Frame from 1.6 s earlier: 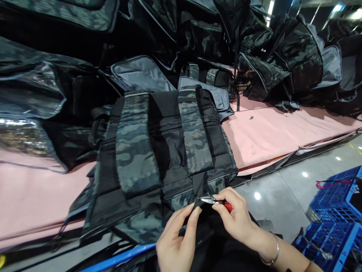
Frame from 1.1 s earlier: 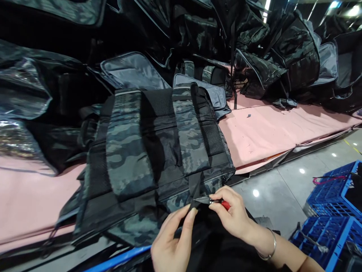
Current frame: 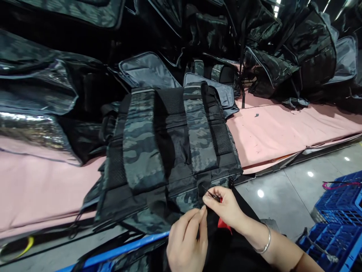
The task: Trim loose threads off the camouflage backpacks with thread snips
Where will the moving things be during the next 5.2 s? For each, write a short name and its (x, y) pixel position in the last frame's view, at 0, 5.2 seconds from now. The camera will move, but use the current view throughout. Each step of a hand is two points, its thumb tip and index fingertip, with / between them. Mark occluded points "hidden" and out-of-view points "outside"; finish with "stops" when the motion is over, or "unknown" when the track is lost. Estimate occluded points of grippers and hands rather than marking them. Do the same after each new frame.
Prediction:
camouflage backpack with black mesh back: (169, 157) (191, 150)
red-handled thread snips: (219, 210) (231, 201)
left hand: (203, 216)/(205, 213) (169, 183)/(172, 179)
right hand: (203, 199)/(208, 204) (223, 196)/(210, 191)

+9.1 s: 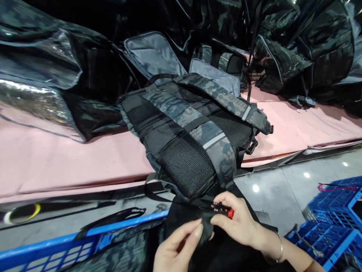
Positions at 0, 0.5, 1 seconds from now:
red-handled thread snips: (225, 210) (226, 220) (225, 218)
right hand: (212, 219)/(215, 213) (222, 229)/(219, 214) (223, 224)/(219, 214)

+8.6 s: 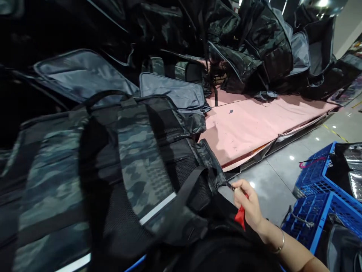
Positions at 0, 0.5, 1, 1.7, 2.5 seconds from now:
camouflage backpack with black mesh back: (107, 189) (129, 167) (142, 162) (139, 161) (136, 162)
red-handled thread snips: (239, 204) (230, 202) (225, 206) (224, 206) (226, 190)
right hand: (234, 194)/(232, 192) (225, 198)/(225, 197) (219, 203)/(220, 201) (219, 203)/(218, 201) (223, 188)/(224, 185)

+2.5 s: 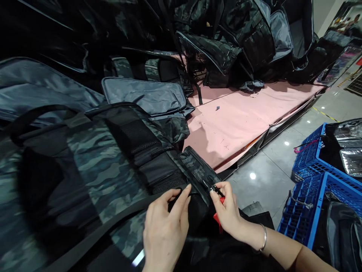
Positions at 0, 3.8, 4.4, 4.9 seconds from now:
camouflage backpack with black mesh back: (93, 193) (127, 183) (138, 193) (154, 196)
red-handled thread snips: (218, 197) hidden (121, 182) (112, 203)

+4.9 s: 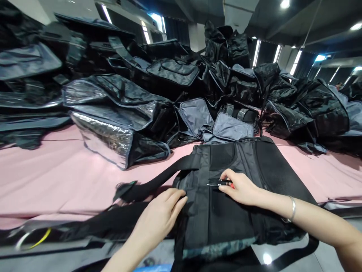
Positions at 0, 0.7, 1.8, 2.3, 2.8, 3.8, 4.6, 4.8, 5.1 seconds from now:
camouflage backpack with black mesh back: (240, 195) (241, 203) (240, 203) (241, 202) (237, 202) (233, 193) (235, 184) stops
red-handled thread snips: (224, 184) (218, 196) (219, 191) (224, 177) (206, 164) (232, 147) (247, 154) stops
left hand: (185, 200)/(185, 197) (197, 201)/(196, 207) (192, 174)/(192, 170) (197, 164)/(197, 167) (195, 164)/(195, 166) unknown
right hand: (221, 188)/(221, 183) (214, 202)/(215, 196) (214, 195)/(216, 189) (217, 177)/(220, 175) (203, 167)/(206, 164) (228, 149)/(229, 147) (246, 154)/(247, 154) stops

